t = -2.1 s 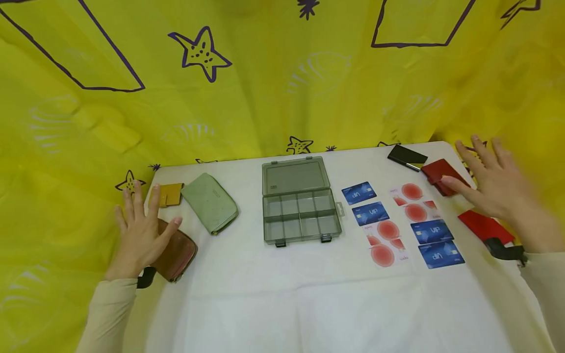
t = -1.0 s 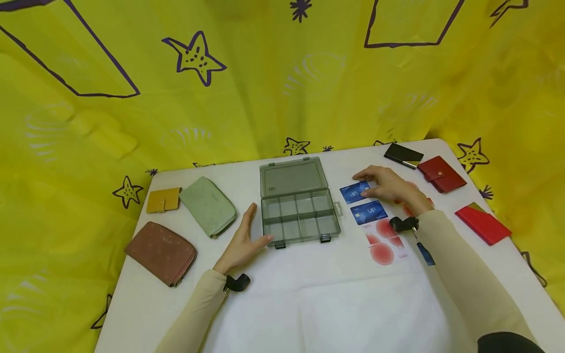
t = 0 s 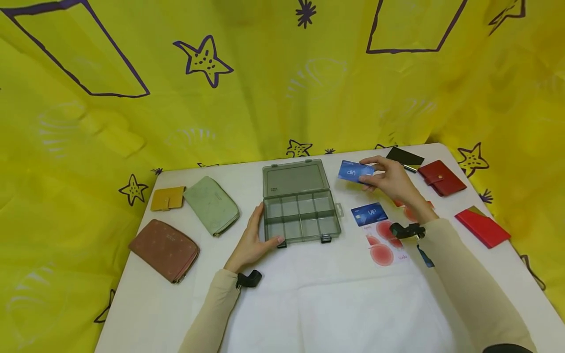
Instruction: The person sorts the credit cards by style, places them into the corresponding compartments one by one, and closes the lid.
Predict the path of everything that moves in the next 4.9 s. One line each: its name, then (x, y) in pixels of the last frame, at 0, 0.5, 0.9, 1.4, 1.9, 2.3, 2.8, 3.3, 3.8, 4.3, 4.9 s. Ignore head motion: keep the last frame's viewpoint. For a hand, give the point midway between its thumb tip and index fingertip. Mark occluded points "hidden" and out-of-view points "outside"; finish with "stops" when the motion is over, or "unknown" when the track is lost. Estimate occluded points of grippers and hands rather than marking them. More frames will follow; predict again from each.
blue credit card: (356, 172) (317, 193) (293, 217) (285, 226) (286, 230) (286, 230) (286, 230) (286, 230) (286, 230) (286, 230) hidden
blue credit card: (369, 214) (369, 214) (369, 214) (369, 214) (369, 214) (369, 214) (368, 214) (372, 209) (366, 187) (321, 204) (289, 222)
right hand: (364, 172) (330, 196) (304, 219) (295, 227) (299, 222) (357, 203) (380, 210) (383, 204) (380, 188) (334, 205) (301, 223)

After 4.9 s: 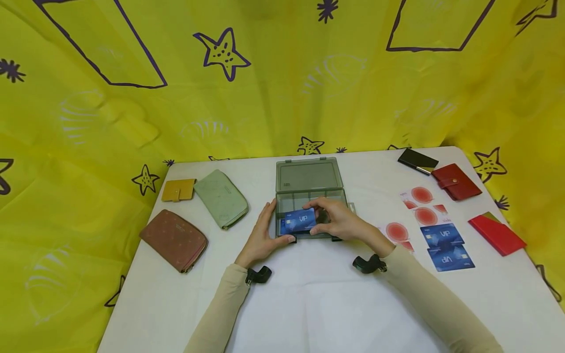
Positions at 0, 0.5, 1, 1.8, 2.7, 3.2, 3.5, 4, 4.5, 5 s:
blue credit card: (441, 234) (441, 234) (441, 234) (443, 236) (445, 223) (394, 199) (344, 203) (299, 220) (294, 227) (294, 227)
right hand: (311, 221) (315, 220) (413, 216) (453, 233) (456, 219) (407, 192) (358, 203) (313, 221) (325, 221) (425, 234)

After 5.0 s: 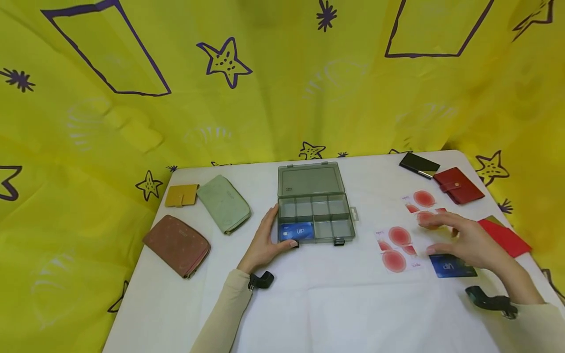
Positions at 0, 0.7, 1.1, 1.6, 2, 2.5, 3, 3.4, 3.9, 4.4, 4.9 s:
blue credit card: (452, 266) (451, 264) (455, 253) (398, 218) (329, 213) (297, 227) stops
red and white credit card: (395, 238) (395, 238) (395, 238) (395, 238) (395, 238) (395, 238) (395, 238) (395, 238) (392, 237) (394, 235) (375, 209)
right hand: (427, 238) (462, 261) (467, 250) (412, 212) (343, 214) (309, 228) (335, 220) (393, 228) (402, 236) (405, 231) (389, 205)

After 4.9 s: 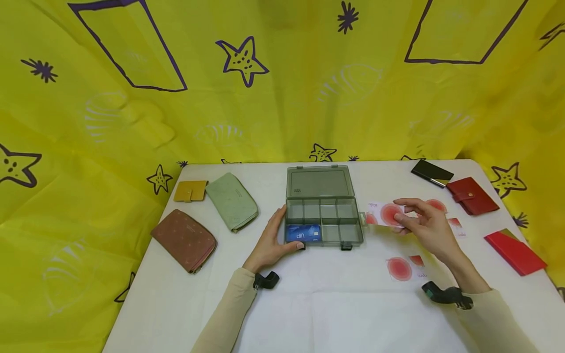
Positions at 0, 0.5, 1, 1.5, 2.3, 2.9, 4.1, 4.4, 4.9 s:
red and white credit card: (386, 215) (341, 228) (339, 234) (339, 234) (339, 234) (339, 234) (339, 234) (339, 234) hidden
red and white credit card: (434, 207) (434, 207) (434, 207) (434, 207) (430, 210) (429, 215) (370, 216) (356, 222) (344, 230)
right hand: (400, 212) (355, 231) (372, 221) (432, 205) (438, 210) (436, 216) (378, 217) (365, 222) (352, 232)

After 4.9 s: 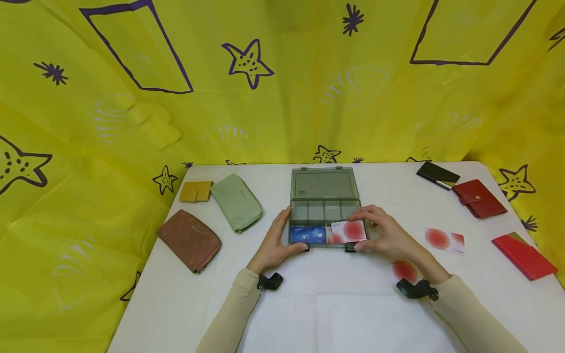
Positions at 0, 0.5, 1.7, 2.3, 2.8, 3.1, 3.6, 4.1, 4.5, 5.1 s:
red and white credit card: (407, 271) (407, 271) (407, 271) (407, 271) (407, 271) (407, 271) (407, 271) (412, 270) (408, 260) (402, 229)
red and white credit card: (444, 240) hidden (440, 236) (405, 213) (356, 228) (347, 233) (342, 236) stops
right hand: (356, 234) (408, 223) (458, 235) (422, 216) (371, 229) (362, 235) (402, 247) (420, 266) (421, 260) (418, 227)

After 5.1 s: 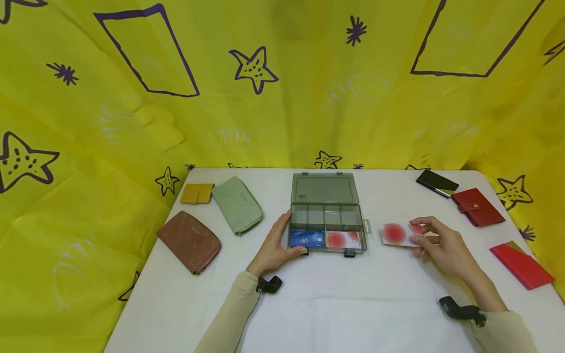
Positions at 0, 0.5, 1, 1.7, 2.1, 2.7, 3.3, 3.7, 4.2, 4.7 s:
red and white credit card: (402, 234) (363, 228) (342, 239) stops
translucent gray-green compartment box with hinged lid: (326, 213) (326, 213) (326, 213) (326, 212) (326, 211) (328, 224) stops
right hand: (417, 233) (378, 230) (356, 239) (365, 211) (364, 211) (367, 207) (365, 216) (359, 238) (354, 238) (355, 236)

